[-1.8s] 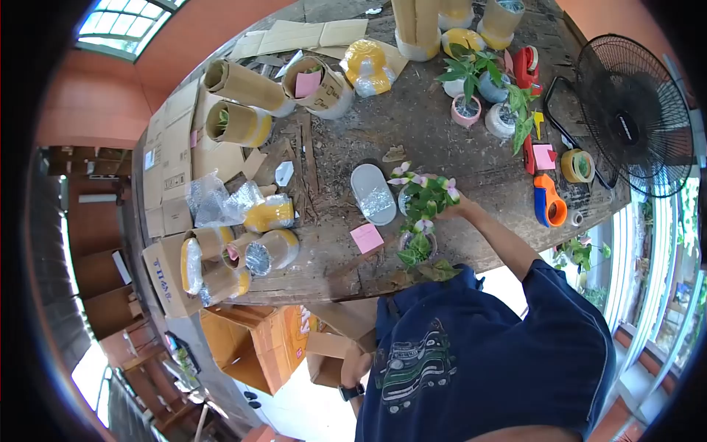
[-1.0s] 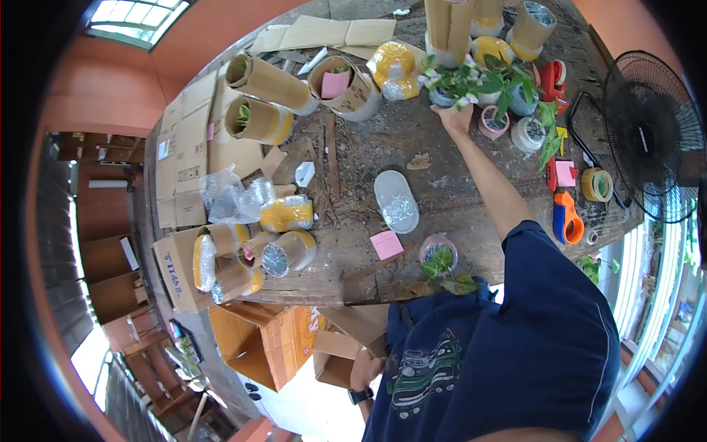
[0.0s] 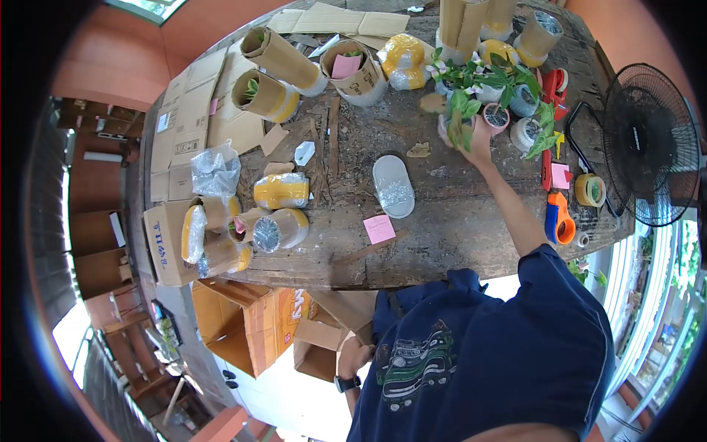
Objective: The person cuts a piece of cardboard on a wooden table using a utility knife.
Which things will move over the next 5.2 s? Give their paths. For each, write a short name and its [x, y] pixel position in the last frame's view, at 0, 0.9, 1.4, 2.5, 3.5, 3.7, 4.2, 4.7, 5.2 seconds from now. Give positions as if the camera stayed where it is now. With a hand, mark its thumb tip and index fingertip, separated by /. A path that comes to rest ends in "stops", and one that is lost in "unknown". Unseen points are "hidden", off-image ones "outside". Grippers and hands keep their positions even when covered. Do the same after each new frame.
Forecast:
grey oval tray: [393, 187] [395, 165] [415, 107] [416, 120] stops
pink sticky note: [379, 229] [379, 229] [379, 229] [545, 206] [587, 191] hidden hidden hidden hidden
large flattened cardboard box: [347, 309] [347, 310] [343, 308] [358, 313] [382, 316] [385, 316] [375, 329] [355, 398] [385, 408]
left hand: [370, 345]/[370, 347] [372, 346]/[371, 348] [369, 342]/[369, 346] [368, 337]/[364, 335] [384, 343]/[377, 341] [384, 347]/[377, 345] [362, 379]/[355, 375] [290, 439]/[287, 439] outside
right hand: [450, 131]/[463, 115] [384, 186]/[405, 154] [397, 123]/[421, 103] [545, 223]/[550, 219] [593, 193]/[592, 191] [597, 189]/[597, 185] [610, 197]/[615, 193] [433, 360]/[406, 332] [444, 381]/[441, 367]

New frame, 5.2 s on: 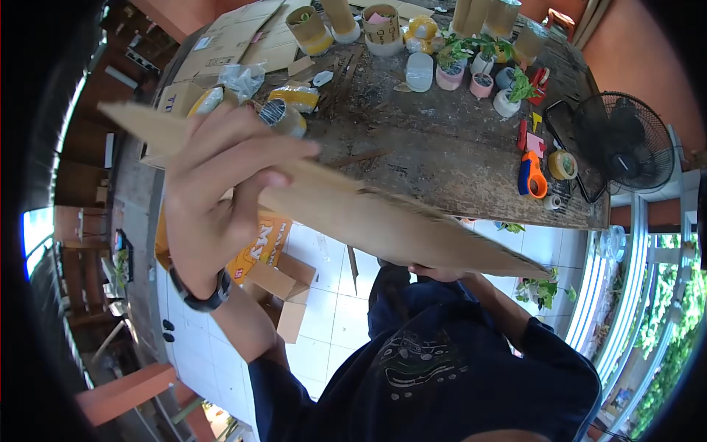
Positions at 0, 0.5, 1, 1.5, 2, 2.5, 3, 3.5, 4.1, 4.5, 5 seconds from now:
large flattened cardboard box: [342, 210] [403, 151] [454, 161] [448, 162] [445, 160] [397, 223] [353, 238] [344, 278] [333, 363] [335, 378] [296, 368]
red utility knife: [523, 135] [523, 135] [523, 135] [523, 135] [523, 135] [523, 135] [523, 135] [507, 149] [479, 176] [395, 251] [374, 295]
left hand: [267, 174]/[299, 143] [525, 202]/[556, 199] [573, 206]/[586, 207] [365, 228]/[342, 222] [363, 217]/[346, 196] [342, 265]/[330, 250] [320, 352]/[315, 353] [361, 376]/[359, 382] [347, 404]/[338, 411] [278, 406]/[272, 413] [292, 401]/[284, 408]
right hand: [408, 271]/[405, 257] [550, 258]/[529, 231] [573, 231]/[571, 213] [585, 223]/[582, 212] [582, 261]/[578, 236] [542, 246]/[533, 231] [499, 165]/[502, 148] [510, 129]/[513, 129] [481, 183]/[474, 174] [396, 256]/[392, 259] [383, 298]/[373, 300]

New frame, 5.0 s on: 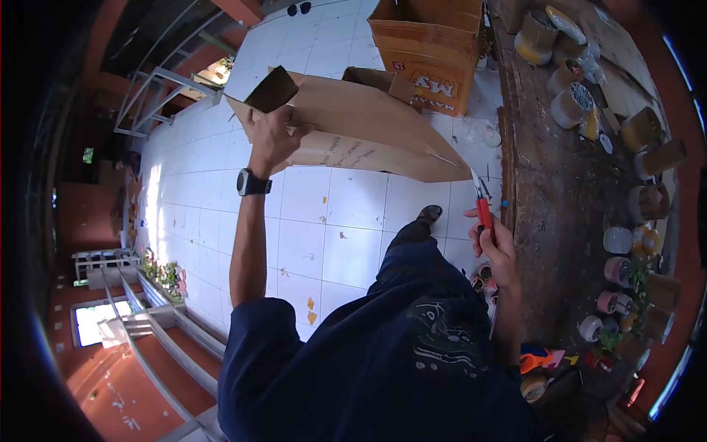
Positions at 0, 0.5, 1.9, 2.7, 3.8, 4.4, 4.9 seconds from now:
large flattened cardboard box: [353, 130] [408, 184] [679, 317] [638, 414] [647, 328] [647, 295] [649, 286]
red utility knife: [485, 214] [442, 202] hidden hidden hidden hidden [667, 345]
left hand: [307, 128]/[295, 120] [382, 182]/[385, 170] unknown
right hand: [482, 225]/[469, 214] [445, 217]/[443, 204] unknown

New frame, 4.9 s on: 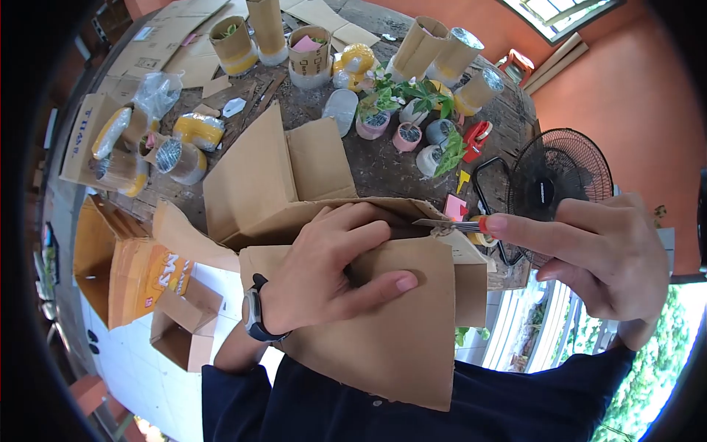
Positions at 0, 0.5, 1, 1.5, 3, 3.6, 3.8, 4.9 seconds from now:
large flattened cardboard box: [342, 243] [328, 239] [337, 235] [347, 238] [372, 262] [363, 268] [360, 263] [368, 234]
red utility knife: [481, 225] [470, 212] [527, 222] [524, 235] [498, 253] [487, 256] [472, 247] [492, 246]
left hand: [409, 285]/[374, 256] [401, 281]/[365, 250] [404, 282]/[367, 253] [398, 284]/[376, 240] [372, 313]/[347, 263] [367, 316]/[347, 270] [363, 313]/[343, 266] [344, 307]/[318, 253]
right hand: [539, 287]/[511, 220] [551, 251]/[501, 208] [557, 277]/[514, 222] [548, 287]/[513, 240] [533, 296]/[510, 260] [513, 288]/[470, 265] [517, 289]/[475, 264] [511, 273]/[477, 247]

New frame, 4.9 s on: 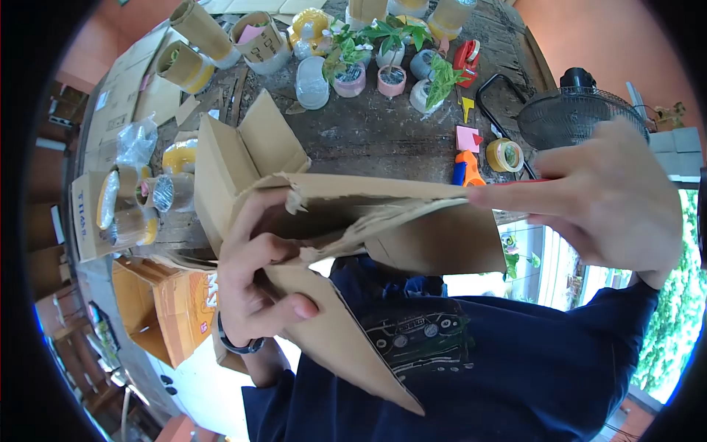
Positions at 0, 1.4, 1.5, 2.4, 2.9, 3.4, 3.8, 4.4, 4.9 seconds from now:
large flattened cardboard box: [337, 215] [357, 182] [357, 163] [283, 218] [297, 246] [316, 325] [344, 365] [371, 234] [332, 202]
creased cardboard panel with flaps: hidden hidden hidden [321, 314] [320, 350] [305, 311] stops
red utility knife: [503, 186] [507, 185] [512, 183] [432, 137] [404, 147] [428, 246] [476, 299] [550, 149] [426, 121]
left hand: [322, 314]/[294, 251] [304, 337]/[289, 258] [301, 333]/[289, 253] [230, 391]/[226, 375] outside/[266, 437] [295, 438]/[296, 437] [304, 391]/[237, 384] [247, 286]/[207, 256] [243, 225]/[212, 229]
right hand: [536, 215]/[482, 192] [536, 194]/[501, 181] [538, 192]/[509, 178] [426, 188]/[422, 159] [407, 214]/[407, 175] [428, 300]/[441, 274] [465, 331]/[468, 311] [523, 183]/[544, 169] [429, 139]/[433, 124]

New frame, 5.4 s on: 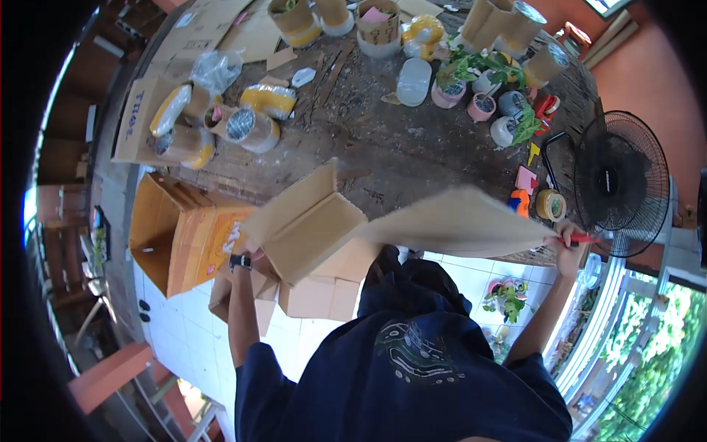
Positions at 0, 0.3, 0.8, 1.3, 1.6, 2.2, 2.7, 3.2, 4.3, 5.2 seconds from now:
large flattened cardboard box: [398, 221] [368, 249] [432, 196] [410, 184] [406, 180] [400, 172] [387, 178] [370, 183] [377, 202] [374, 186]
red utility knife: [581, 238] [588, 268] [549, 190] [471, 150] [463, 152] [451, 179] [452, 180] [453, 177] [454, 169] [462, 158]
left hand: [249, 219]/[269, 222] [251, 237]/[273, 231] [310, 203]/[294, 170] [333, 133]/[309, 98] [378, 164]/[368, 139] [375, 160]/[366, 137] unknown
right hand: [544, 242]/[564, 245] [547, 268]/[568, 272] [527, 189]/[538, 192] [479, 159]/[479, 151] [473, 160]/[473, 154] [461, 187]/[464, 179] [460, 187]/[462, 180] [461, 187]/[463, 177] [460, 180]/[465, 170] [469, 168]/[471, 156]

